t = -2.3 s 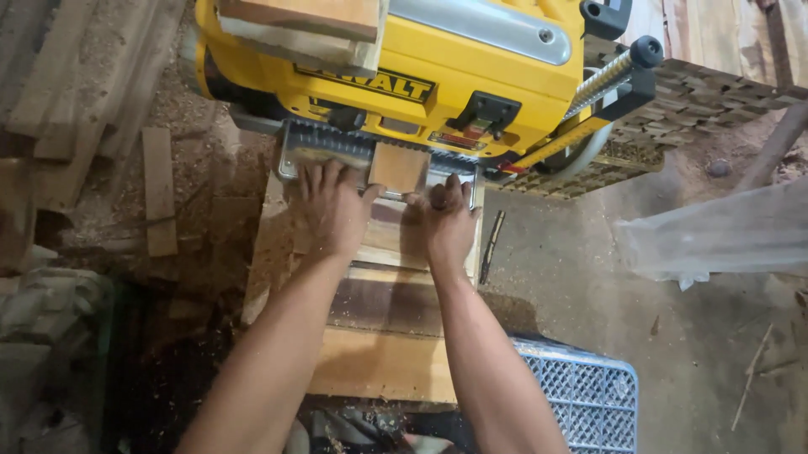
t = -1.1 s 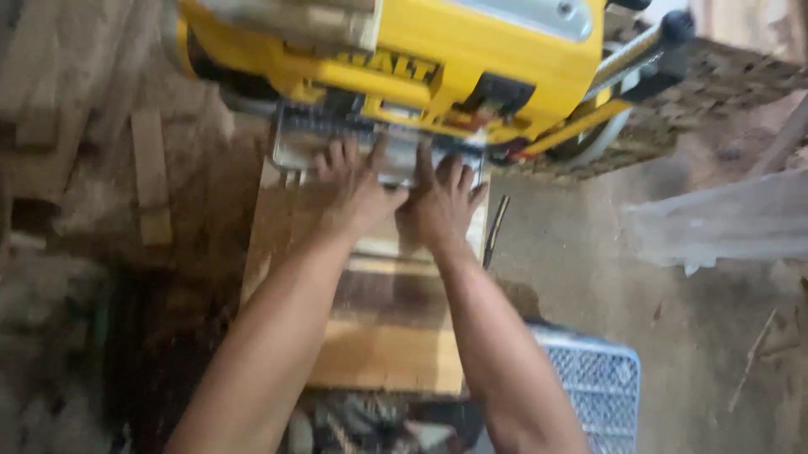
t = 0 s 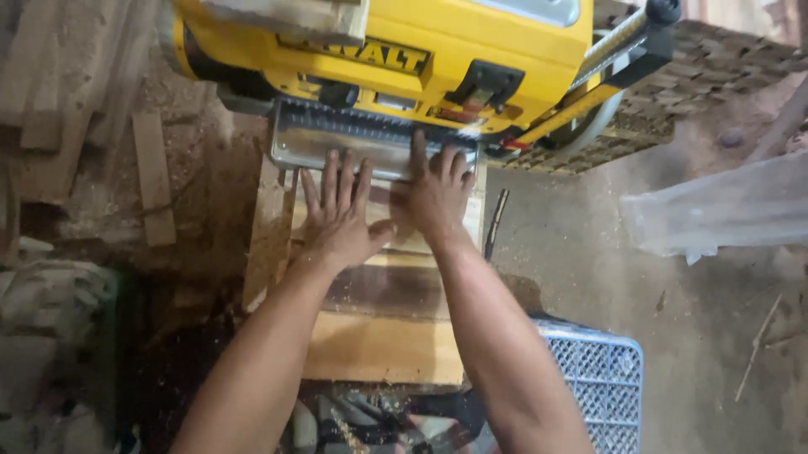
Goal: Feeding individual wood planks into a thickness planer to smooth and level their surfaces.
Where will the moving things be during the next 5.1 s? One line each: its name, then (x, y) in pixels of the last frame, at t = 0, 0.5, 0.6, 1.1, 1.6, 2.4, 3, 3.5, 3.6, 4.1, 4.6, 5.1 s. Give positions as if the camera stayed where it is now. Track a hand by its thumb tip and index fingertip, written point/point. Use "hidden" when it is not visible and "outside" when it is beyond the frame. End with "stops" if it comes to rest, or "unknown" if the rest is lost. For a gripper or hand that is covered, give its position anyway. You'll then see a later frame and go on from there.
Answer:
left hand: (393, 229)/(367, 166) (395, 232)/(369, 167) (396, 232)/(369, 168) (395, 231)/(369, 166) (396, 234)/(367, 166) (403, 234)/(369, 161) (404, 233)/(368, 160) (405, 233)/(369, 161) (403, 233)/(371, 166) (413, 252)/(416, 215) outside outside
right hand: (396, 185)/(420, 133) (423, 223)/(430, 177) (419, 221)/(429, 178) (418, 218)/(429, 177) (416, 218)/(429, 177) (415, 218)/(430, 176) (416, 218)/(430, 176) (419, 218)/(432, 176) (416, 217)/(430, 175) (443, 286)/(458, 253) outside outside

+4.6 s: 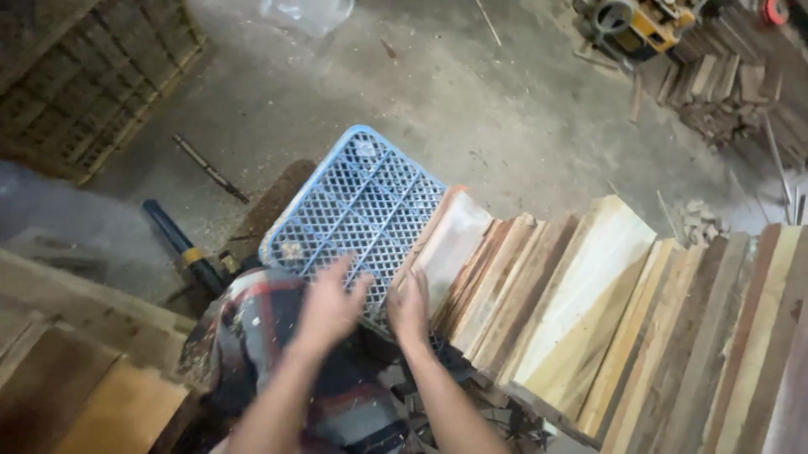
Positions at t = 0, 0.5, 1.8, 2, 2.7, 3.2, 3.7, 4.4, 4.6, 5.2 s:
pale wood plank: (447, 251) (447, 248) (435, 224) (370, 220) outside outside outside outside outside outside
left hand: (371, 278)/(356, 257) (428, 321)/(399, 296) (399, 269)/(423, 263) (363, 261)/(356, 250) outside outside outside outside outside outside
right hand: (390, 284)/(407, 264) (394, 324)/(413, 305) (437, 278)/(440, 270) (423, 259)/(426, 243) (149, 447)/(113, 391) outside outside outside outside outside

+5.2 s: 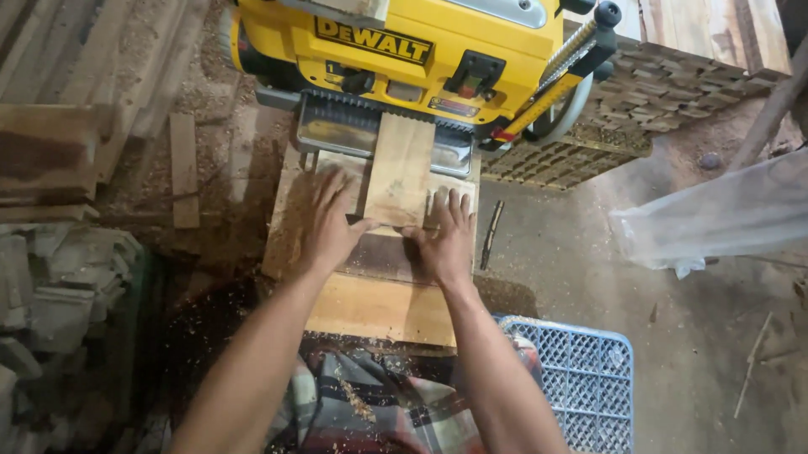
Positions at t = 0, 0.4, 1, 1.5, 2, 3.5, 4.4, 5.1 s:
pale wood plank: (400, 170) (405, 154) (407, 139) (410, 121) (410, 121) (410, 121) hidden hidden
left hand: (379, 222)/(356, 180) (382, 195)/(357, 153) (384, 188)/(351, 148) (389, 201)/(358, 139) (389, 201)/(357, 143) (390, 187)/(361, 143) (390, 181)/(363, 140) (391, 179)/(359, 136)
right hand: (402, 231)/(435, 193) (415, 208)/(442, 172) (408, 194)/(446, 158) (403, 188)/(442, 161) (409, 188)/(446, 158) (420, 189)/(444, 161) (417, 188)/(444, 159) (418, 185)/(452, 157)

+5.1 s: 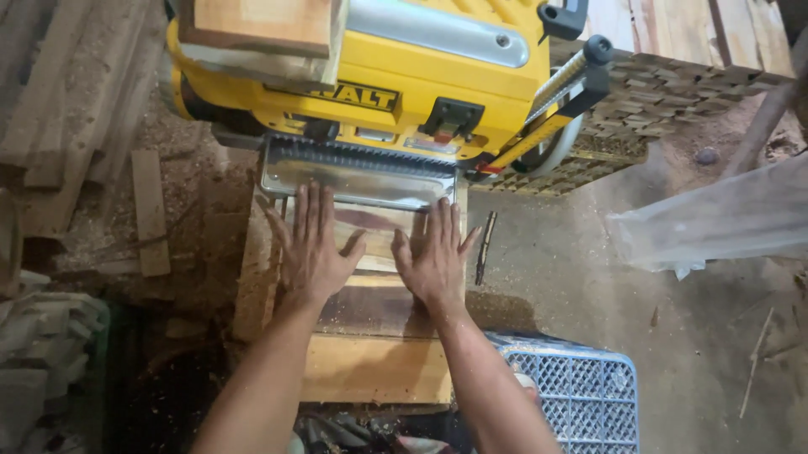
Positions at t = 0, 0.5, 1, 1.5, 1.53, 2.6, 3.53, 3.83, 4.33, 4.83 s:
left hand: (366, 230)/(327, 185) (366, 233)/(325, 189) (366, 231)/(320, 187) (362, 235)/(311, 188) (362, 235)/(310, 189) (364, 230)/(331, 189) (401, 278)/(372, 232) (514, 358)/(487, 300) outside outside
right hand: (395, 236)/(432, 200) (396, 236)/(439, 200) (396, 238)/(435, 202) (396, 240)/(446, 197) (396, 241)/(447, 197) (389, 238)/(427, 201) (449, 264)/(475, 238) (546, 371)/(570, 357) outside outside

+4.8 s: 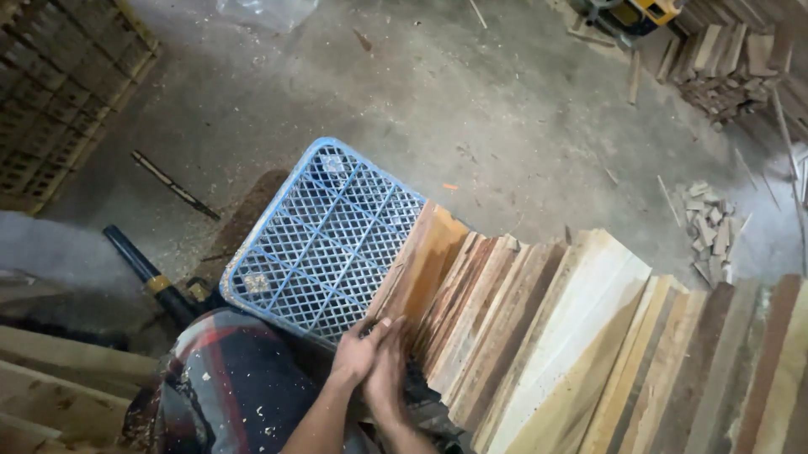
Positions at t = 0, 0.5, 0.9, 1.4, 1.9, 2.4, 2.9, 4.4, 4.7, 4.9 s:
orange wood plank with pale edge: (425, 266) (400, 296) (404, 303) (383, 306) (91, 347) outside outside outside outside outside
left hand: (384, 319)/(377, 314) (373, 325)/(370, 310) (370, 346)/(371, 315) (344, 354)/(344, 325) (143, 453)/(122, 424) outside outside outside outside outside
right hand: (383, 331)/(400, 317) (384, 360)/(399, 337) (418, 357)/(410, 338) (393, 359)/(390, 329) (186, 435)/(171, 391) outside outside outside outside outside

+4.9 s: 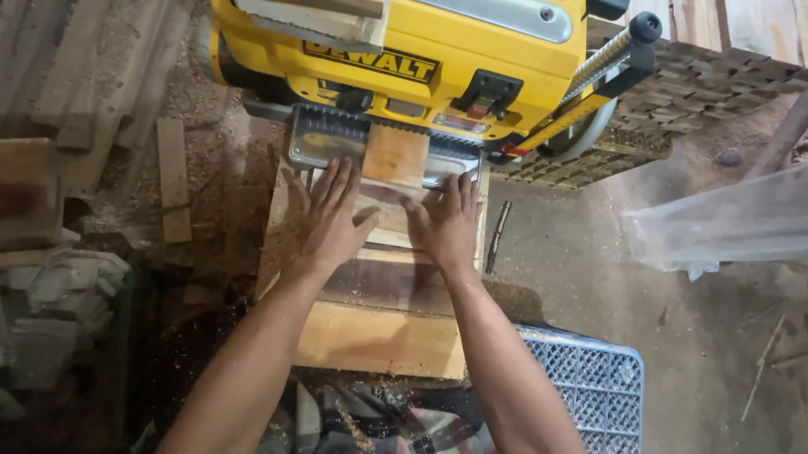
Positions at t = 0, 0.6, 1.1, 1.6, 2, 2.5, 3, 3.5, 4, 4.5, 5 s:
orange wood plank with pale edge: (395, 154) (400, 140) (398, 131) hidden hidden hidden hidden hidden hidden hidden hidden
left hand: (382, 213)/(358, 166) (394, 186)/(365, 147) (389, 220)/(365, 162) (392, 214)/(364, 163) (393, 210)/(364, 160) (393, 210)/(365, 161) (394, 210)/(365, 161) (393, 211)/(365, 161) (393, 210)/(366, 160) (397, 207)/(370, 159) (402, 207)/(379, 163)
right hand: (407, 205)/(453, 173) (423, 171)/(453, 166) (430, 178)/(449, 161) (424, 207)/(450, 176) (426, 208)/(450, 176) (425, 208)/(444, 176) (425, 207)/(445, 176) (425, 207)/(445, 176) (426, 207)/(444, 176) (427, 209)/(448, 176) (432, 207)/(454, 175)

